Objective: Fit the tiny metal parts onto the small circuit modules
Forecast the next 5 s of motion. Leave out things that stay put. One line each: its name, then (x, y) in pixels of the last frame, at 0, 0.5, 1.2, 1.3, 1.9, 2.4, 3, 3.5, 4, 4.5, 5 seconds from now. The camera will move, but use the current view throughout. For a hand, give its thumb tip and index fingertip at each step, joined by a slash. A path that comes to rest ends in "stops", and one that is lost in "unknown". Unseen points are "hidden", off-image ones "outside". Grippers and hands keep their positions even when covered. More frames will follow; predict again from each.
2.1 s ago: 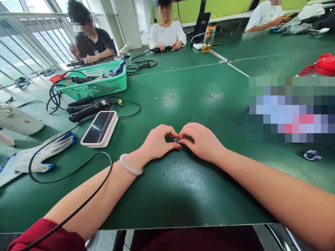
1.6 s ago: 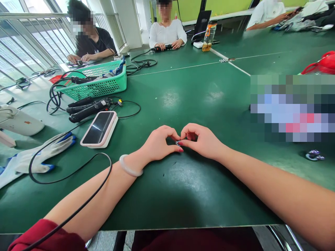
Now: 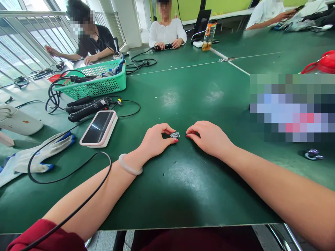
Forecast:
small circuit module: (175, 135) (177, 139) (177, 134) (177, 135) (177, 135) (177, 134) (150, 126) (134, 121) (135, 117) (169, 125) (164, 125)
left hand: (178, 140)/(175, 134) (182, 145)/(177, 138) (179, 138)/(179, 132) (179, 138)/(179, 131) (182, 137)/(183, 128) (181, 136)/(183, 129) (143, 124)/(148, 119) (131, 122)/(135, 121) (135, 116)/(139, 112) (170, 126)/(176, 120) (164, 124)/(170, 121)
right hand: (188, 134)/(187, 137) (181, 138)/(178, 138) (179, 138)/(181, 137) (179, 139)/(180, 137) (178, 138)/(181, 137) (178, 138)/(182, 138) (189, 126)/(188, 129) (189, 128)/(187, 132) (188, 130)/(186, 133) (180, 139)/(175, 132) (175, 144)/(167, 137)

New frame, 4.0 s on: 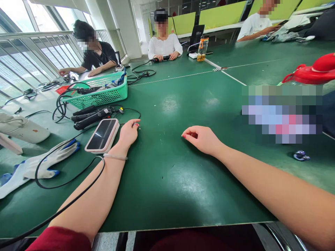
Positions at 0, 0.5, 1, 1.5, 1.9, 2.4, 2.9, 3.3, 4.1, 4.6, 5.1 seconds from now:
small circuit module: (136, 125) (167, 131) (163, 132) (167, 134) (170, 136) (175, 139) (174, 142) (167, 136) (171, 139) (172, 141) (169, 138)
left hand: (137, 124)/(140, 120) (168, 132)/(173, 127) (163, 131)/(168, 128) (166, 132)/(171, 131) (170, 140)/(176, 131) (176, 144)/(180, 131) (177, 147)/(181, 133) (169, 137)/(172, 133) (171, 143)/(172, 138) (172, 143)/(172, 139) (168, 141)/(169, 137)
right hand: (185, 136)/(184, 139) (178, 145)/(174, 138) (173, 149)/(166, 143) (177, 144)/(172, 148) (180, 137)/(178, 137) (176, 136)/(177, 139) (175, 140)/(177, 143) (177, 147)/(176, 148) (179, 140)/(178, 145) (177, 142)/(176, 145) (179, 143)/(176, 144)

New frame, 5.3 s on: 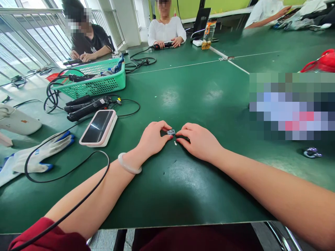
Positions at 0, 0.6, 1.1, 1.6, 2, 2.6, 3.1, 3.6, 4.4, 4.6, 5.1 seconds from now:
left hand: (171, 136)/(171, 131) (171, 136)/(172, 132) (175, 138)/(174, 134) (175, 138)/(175, 133) (175, 140)/(175, 134) (176, 141)/(175, 134) (171, 135)/(170, 130) stops
right hand: (178, 139)/(176, 138) (178, 139)/(180, 142) (182, 133)/(180, 137) (181, 133)/(179, 136) (181, 136)/(180, 137) (180, 135)/(180, 138) (177, 141)/(176, 140) (176, 142)/(177, 143) (177, 142)/(180, 145) (175, 142)/(180, 142) (179, 137)/(181, 141)

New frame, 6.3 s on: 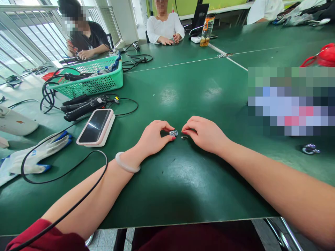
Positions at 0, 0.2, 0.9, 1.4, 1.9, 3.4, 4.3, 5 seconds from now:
small circuit module: (173, 133) (173, 134) (174, 134) (174, 132) (175, 133) (174, 137) (175, 132) (149, 125)
left hand: (174, 137)/(173, 132) (174, 137)/(173, 132) (176, 137)/(172, 134) (175, 138)/(172, 133) (178, 138)/(172, 133) (179, 143)/(174, 137) (177, 137)/(176, 129) (153, 123)/(159, 120)
right hand: (186, 130)/(184, 135) (186, 137)/(187, 138) (181, 135)/(184, 137) (182, 133)/(184, 137) (183, 133)/(186, 138) (181, 135)/(179, 138) (179, 135)/(180, 135) (177, 136)/(182, 139)

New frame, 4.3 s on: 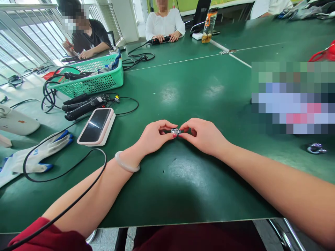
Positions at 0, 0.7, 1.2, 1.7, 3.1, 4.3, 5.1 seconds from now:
small circuit module: (175, 131) (149, 124) (134, 120) (132, 117) (176, 130) (177, 132) (167, 125)
left hand: (178, 136)/(177, 128) (154, 122)/(160, 118) (134, 121)/(136, 119) (137, 117)/(137, 115) (176, 136)/(180, 122) (177, 136)/(183, 124) (170, 128)/(173, 122)

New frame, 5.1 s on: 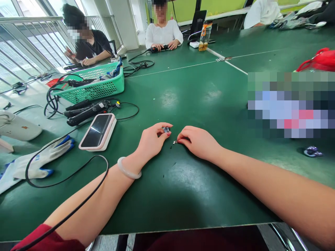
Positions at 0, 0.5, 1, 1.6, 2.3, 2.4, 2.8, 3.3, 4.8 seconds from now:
small circuit module: (166, 130) (167, 132) (169, 135) (174, 137) (168, 133) (167, 134) (167, 134) (169, 136) (170, 134)
left hand: (169, 133)/(172, 127) (170, 134)/(171, 130) (171, 138)/(174, 132) (181, 145)/(176, 138) (171, 137)/(169, 132) (170, 137)/(169, 132) (170, 137)/(169, 133) (171, 139)/(171, 135) (170, 136)/(172, 128)

